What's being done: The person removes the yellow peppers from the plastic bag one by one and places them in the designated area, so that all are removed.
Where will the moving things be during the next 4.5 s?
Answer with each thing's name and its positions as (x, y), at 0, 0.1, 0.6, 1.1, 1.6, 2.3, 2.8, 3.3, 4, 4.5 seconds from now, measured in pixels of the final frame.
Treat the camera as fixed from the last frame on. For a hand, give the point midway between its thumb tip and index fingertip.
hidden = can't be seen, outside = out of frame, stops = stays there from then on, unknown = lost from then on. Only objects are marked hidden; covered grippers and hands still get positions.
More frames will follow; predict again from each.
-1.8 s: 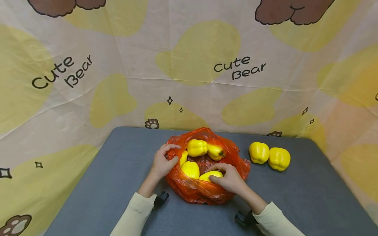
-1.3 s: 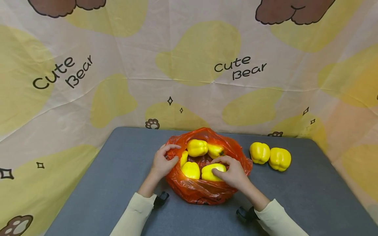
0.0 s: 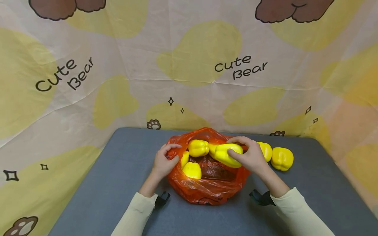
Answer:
yellow bell pepper: (229, 155) (231, 154) (244, 146) (260, 139) (279, 136) (307, 143) (314, 152) (311, 160) stops
right hand: (226, 147) (228, 146) (242, 138) (260, 131) (281, 129) (310, 136) (317, 146) (314, 155) stops

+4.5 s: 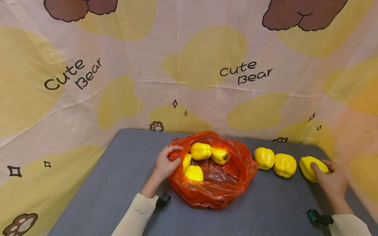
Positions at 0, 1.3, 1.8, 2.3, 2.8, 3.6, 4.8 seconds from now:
right hand: (317, 164) (312, 159) (306, 153) (290, 147) (269, 144) (243, 146) (218, 156)

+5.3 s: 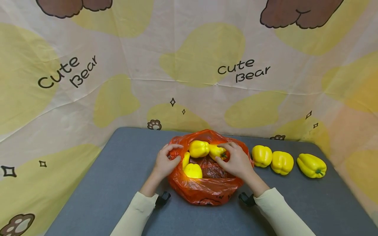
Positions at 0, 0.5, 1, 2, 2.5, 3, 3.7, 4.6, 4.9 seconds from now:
yellow bell pepper: (217, 152) (218, 151) (217, 150) (217, 150) (217, 149) (218, 150) (220, 152) (224, 150) (227, 151)
right hand: (215, 153) (213, 150) (213, 150) (214, 150) (214, 151) (215, 151) (218, 151) (225, 150) (228, 150)

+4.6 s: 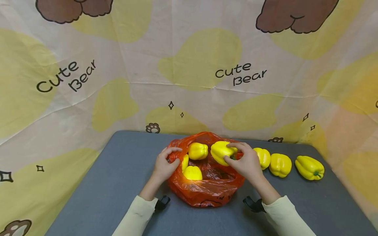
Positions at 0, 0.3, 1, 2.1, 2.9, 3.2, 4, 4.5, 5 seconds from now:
yellow bell pepper: (223, 153) (226, 153) (239, 153) (265, 162) (266, 171) (264, 173) (258, 173) stops
right hand: (223, 152) (226, 153) (242, 154) (270, 164) (268, 172) (264, 173) (259, 173) stops

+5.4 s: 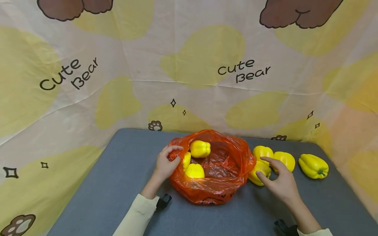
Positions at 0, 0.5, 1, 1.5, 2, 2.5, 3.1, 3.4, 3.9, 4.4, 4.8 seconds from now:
right hand: (257, 165) (244, 158) (233, 154) (221, 155) (207, 157) (197, 164) (191, 171) (191, 172) (191, 173) (191, 173) (193, 170)

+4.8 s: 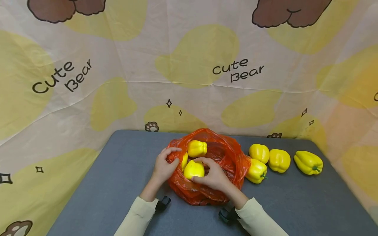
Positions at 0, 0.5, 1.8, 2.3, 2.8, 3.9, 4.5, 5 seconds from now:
yellow bell pepper: (194, 170) (197, 168) (210, 154) (217, 152) (223, 151) (248, 152) (263, 155) (275, 162)
right hand: (190, 170) (194, 166) (208, 151) (216, 149) (222, 148) (249, 147) (264, 151) (276, 157)

